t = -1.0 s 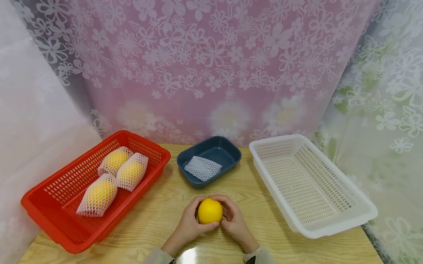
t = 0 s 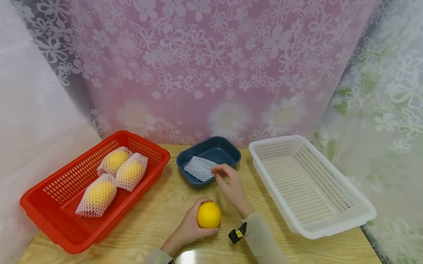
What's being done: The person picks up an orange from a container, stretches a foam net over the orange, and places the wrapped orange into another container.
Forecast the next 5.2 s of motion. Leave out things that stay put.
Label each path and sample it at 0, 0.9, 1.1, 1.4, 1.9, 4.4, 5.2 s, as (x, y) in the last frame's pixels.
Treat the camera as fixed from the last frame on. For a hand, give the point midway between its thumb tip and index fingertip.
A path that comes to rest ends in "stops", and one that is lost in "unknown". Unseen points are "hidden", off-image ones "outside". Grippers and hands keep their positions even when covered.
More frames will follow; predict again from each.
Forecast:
white foam net: (201, 169) (198, 168) (199, 165) (201, 161) (206, 152) (221, 204) (210, 206)
left hand: (220, 213) (220, 213) (220, 213) (220, 213) (220, 212) (209, 204) (205, 205)
right hand: (217, 172) (209, 175) (209, 172) (211, 167) (216, 157) (226, 211) (227, 205)

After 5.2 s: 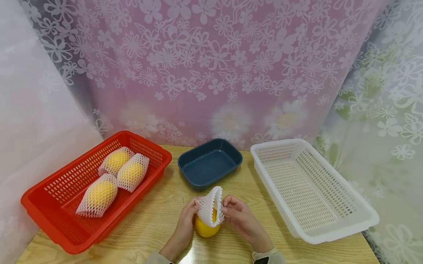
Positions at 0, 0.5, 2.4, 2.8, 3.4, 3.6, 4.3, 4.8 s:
white foam net: (211, 208) (211, 204) (215, 225) stops
left hand: (206, 207) (199, 202) (195, 220) (198, 219) (196, 221) stops

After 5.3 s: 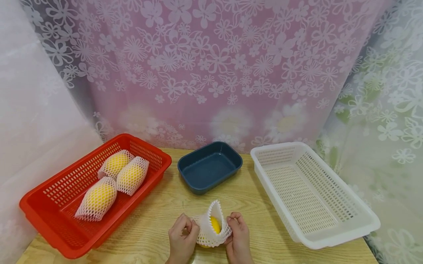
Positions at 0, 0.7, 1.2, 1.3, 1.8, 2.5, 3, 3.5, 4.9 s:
orange: (210, 232) (210, 231) (210, 229) (209, 229) (208, 227) (206, 226) (206, 227) (206, 228) (201, 220)
white foam net: (212, 226) (213, 225) (212, 229) (211, 229) (210, 227) (207, 224) (206, 224) (206, 225) (201, 218)
left hand: (196, 226) (196, 223) (199, 221) (198, 220) (204, 213) (201, 212) (200, 214) (197, 214) (209, 217)
right hand: (233, 215) (232, 216) (230, 215) (227, 214) (226, 212) (224, 213) (224, 215) (224, 215) (216, 211)

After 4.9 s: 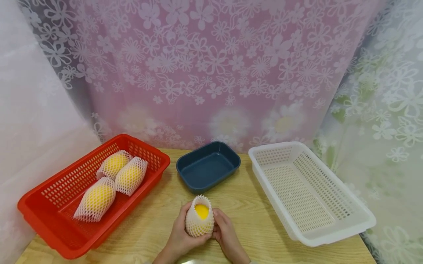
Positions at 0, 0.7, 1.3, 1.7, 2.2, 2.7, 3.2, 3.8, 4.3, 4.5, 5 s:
orange: (200, 219) (200, 219) (198, 217) (196, 217) (201, 219) (203, 213) (204, 211) (202, 211) (199, 210) (198, 209) (182, 207)
white foam net: (200, 217) (200, 217) (198, 216) (196, 217) (201, 219) (203, 212) (204, 210) (202, 210) (199, 209) (198, 208) (184, 207)
left hand: (208, 217) (207, 216) (206, 215) (201, 212) (203, 213) (196, 208) (194, 207) (198, 210) (196, 204) (195, 202) (190, 202)

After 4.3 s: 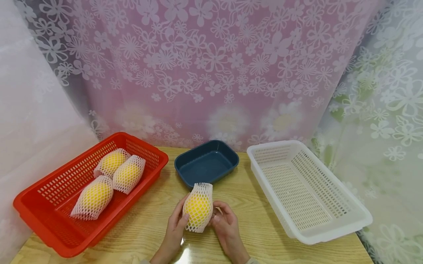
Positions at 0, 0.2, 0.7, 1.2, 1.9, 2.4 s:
orange: (198, 208) (197, 207) (180, 206) (125, 188) (70, 177) (64, 187)
white foam net: (198, 208) (197, 207) (182, 206) (127, 188) (72, 177) (66, 188)
left hand: (194, 203) (193, 200) (189, 200) (134, 183) (77, 174) (70, 186)
right hand: (218, 210) (218, 209) (212, 204) (181, 199) (146, 191) (143, 193)

